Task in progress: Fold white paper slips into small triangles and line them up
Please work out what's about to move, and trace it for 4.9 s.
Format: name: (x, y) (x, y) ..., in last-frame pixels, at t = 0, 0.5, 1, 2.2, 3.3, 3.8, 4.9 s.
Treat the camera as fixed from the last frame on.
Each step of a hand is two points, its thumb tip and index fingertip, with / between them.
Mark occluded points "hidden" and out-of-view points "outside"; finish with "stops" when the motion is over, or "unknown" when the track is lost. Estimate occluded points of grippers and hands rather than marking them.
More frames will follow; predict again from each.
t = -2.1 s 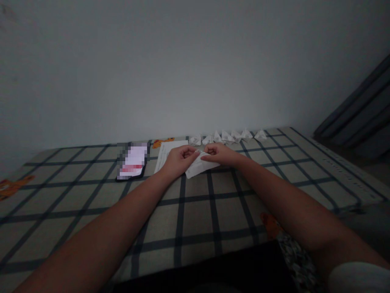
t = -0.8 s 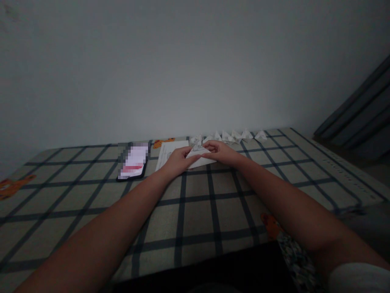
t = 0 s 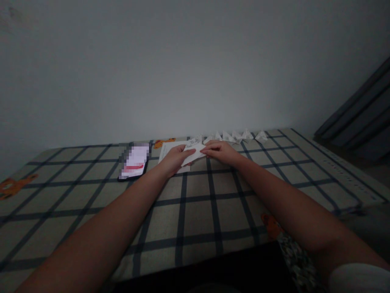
folded white paper slip: (196, 154) (198, 155) (196, 154) (196, 156) (201, 146) stops
left hand: (196, 150)/(197, 150) (199, 154)/(199, 155) (196, 152)/(198, 153) (198, 154)/(199, 152) (197, 150)/(198, 147) (195, 151)/(195, 141) (194, 151)/(195, 144)
right hand: (205, 154)/(203, 155) (205, 151)/(204, 153) (204, 154)/(203, 153) (204, 157)/(202, 158) (208, 145)/(208, 148) (208, 146)/(203, 146) (210, 146)/(205, 146)

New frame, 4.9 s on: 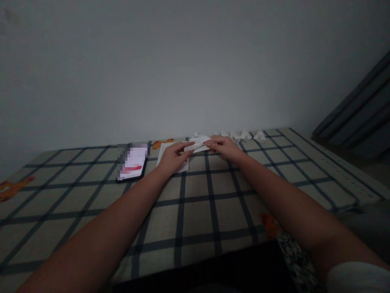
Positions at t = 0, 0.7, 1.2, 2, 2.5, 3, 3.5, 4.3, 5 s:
folded white paper slip: (198, 144) (198, 149) (199, 156) (199, 162) (201, 162) (202, 159) (203, 158) (202, 157) (199, 150)
left hand: (193, 151)/(194, 144) (194, 151)/(193, 150) (196, 153)/(193, 142) (200, 159)/(197, 162) (199, 159)/(197, 164) (200, 157)/(198, 164) (201, 157)/(199, 165) (201, 158)/(200, 163) (197, 154)/(196, 159)
right hand: (208, 146)/(204, 146) (206, 148)/(205, 149) (205, 149)/(204, 149) (202, 150)/(200, 145) (202, 151)/(205, 156) (204, 145)/(205, 154) (201, 152)/(202, 156) stops

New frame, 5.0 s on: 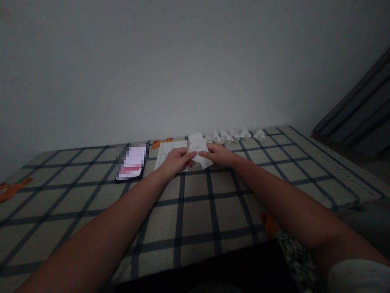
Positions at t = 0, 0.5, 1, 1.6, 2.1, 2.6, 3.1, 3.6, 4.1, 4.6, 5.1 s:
folded white paper slip: (199, 149) (198, 147) (196, 143) (192, 140) (193, 140) (191, 143) (191, 151) (193, 156) (193, 154) (194, 147) (197, 138)
left hand: (196, 153)/(196, 158) (196, 152)/(195, 157) (193, 149)/(193, 155) (189, 146)/(190, 151) (192, 148)/(194, 146) (192, 149)/(193, 146) (184, 141)/(195, 145) (192, 153)/(197, 144) (194, 151)/(192, 140) (189, 147)/(187, 138) (189, 151)/(191, 138)
right hand: (200, 154)/(198, 156) (199, 157)/(201, 159) (199, 158)/(203, 161) (200, 154)/(205, 157) (202, 151)/(203, 152) (203, 150)/(204, 147) (206, 149)/(202, 148) (208, 147)/(204, 148) (203, 156)/(200, 152) (204, 147)/(202, 148) (209, 138)/(207, 138)

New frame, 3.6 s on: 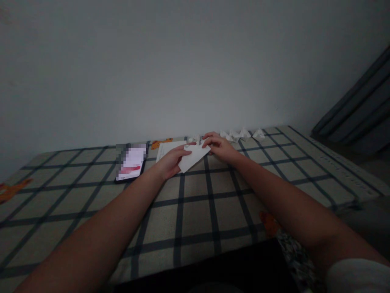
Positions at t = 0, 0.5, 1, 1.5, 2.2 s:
folded white paper slip: (193, 156) (192, 155) (193, 147) (197, 139) (197, 141)
left hand: (192, 154)/(197, 144) (193, 151)/(191, 140) (188, 147)/(187, 138) (188, 151)/(190, 139) (188, 145)/(190, 149)
right hand: (207, 148)/(204, 148) (202, 156)/(199, 152) (203, 147)/(202, 148) (208, 138)/(207, 138) (206, 140)/(203, 143)

